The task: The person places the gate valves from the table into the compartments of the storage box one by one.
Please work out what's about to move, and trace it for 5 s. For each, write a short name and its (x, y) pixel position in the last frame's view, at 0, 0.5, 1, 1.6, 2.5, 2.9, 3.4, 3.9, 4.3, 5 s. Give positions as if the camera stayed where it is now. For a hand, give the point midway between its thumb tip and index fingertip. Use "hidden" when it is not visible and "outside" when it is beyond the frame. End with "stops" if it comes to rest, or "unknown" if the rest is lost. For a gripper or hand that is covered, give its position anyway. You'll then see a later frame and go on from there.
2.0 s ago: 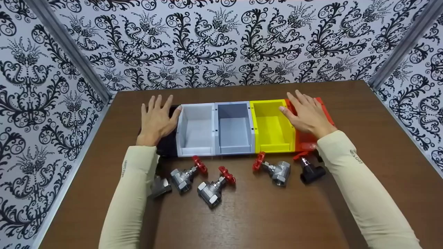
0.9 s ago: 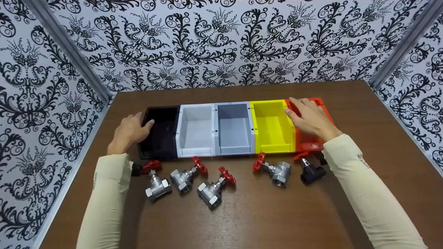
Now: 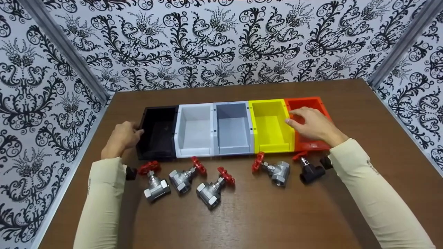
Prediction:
right hand: (289, 119) (290, 125) (293, 129) (298, 137) (313, 153) (313, 156) (311, 157) (310, 164) (306, 165) (312, 163)

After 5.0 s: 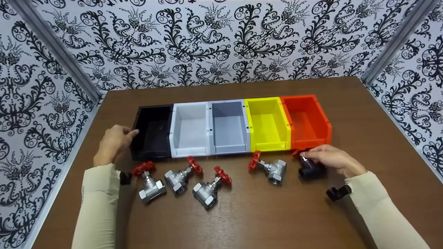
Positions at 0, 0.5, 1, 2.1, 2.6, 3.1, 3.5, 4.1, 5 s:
black valve with red handle: (309, 165) (312, 164) (314, 163) (312, 154) (313, 146) (313, 140) (313, 136) (312, 130) (307, 123)
right hand: (308, 161) (306, 157) (306, 156) (307, 149) (310, 139) (310, 134) (309, 130) (309, 123) (304, 117)

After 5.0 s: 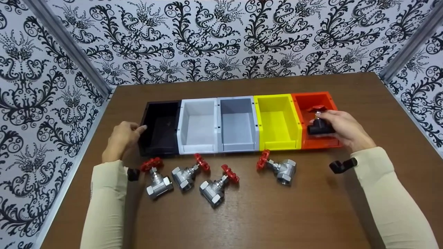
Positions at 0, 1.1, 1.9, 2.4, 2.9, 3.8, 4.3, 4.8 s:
black valve with red handle: (319, 122) (315, 121) (312, 122) stops
right hand: (317, 115) (312, 114) (310, 118) (308, 118) (307, 118) (309, 115) stops

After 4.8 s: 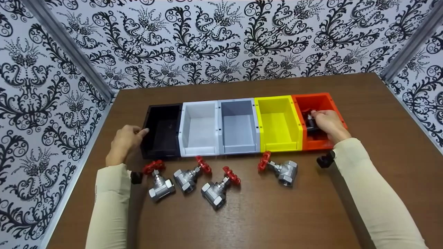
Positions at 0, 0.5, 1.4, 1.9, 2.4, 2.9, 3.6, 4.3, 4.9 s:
right hand: (313, 115) (312, 118) (311, 118) (311, 119) (313, 117) (318, 117) (311, 128) (307, 136) (294, 146)

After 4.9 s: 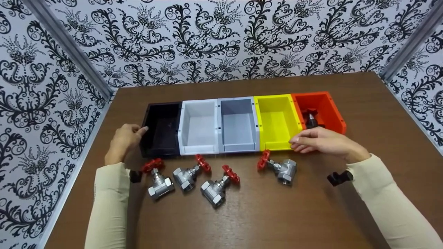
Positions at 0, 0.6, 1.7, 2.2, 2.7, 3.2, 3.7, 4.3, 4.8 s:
right hand: (294, 144) (283, 152) (275, 161) (271, 166) stops

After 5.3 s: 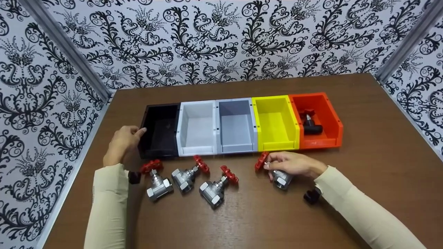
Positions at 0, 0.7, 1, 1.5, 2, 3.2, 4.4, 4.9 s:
silver gate valve with red handwheel: (277, 172) (277, 172) (277, 172) (276, 172) (276, 174) (289, 138) (280, 126) (277, 125)
right hand: (268, 171) (268, 171) (267, 171) (267, 171) (268, 172) (282, 132) (276, 119) (273, 118)

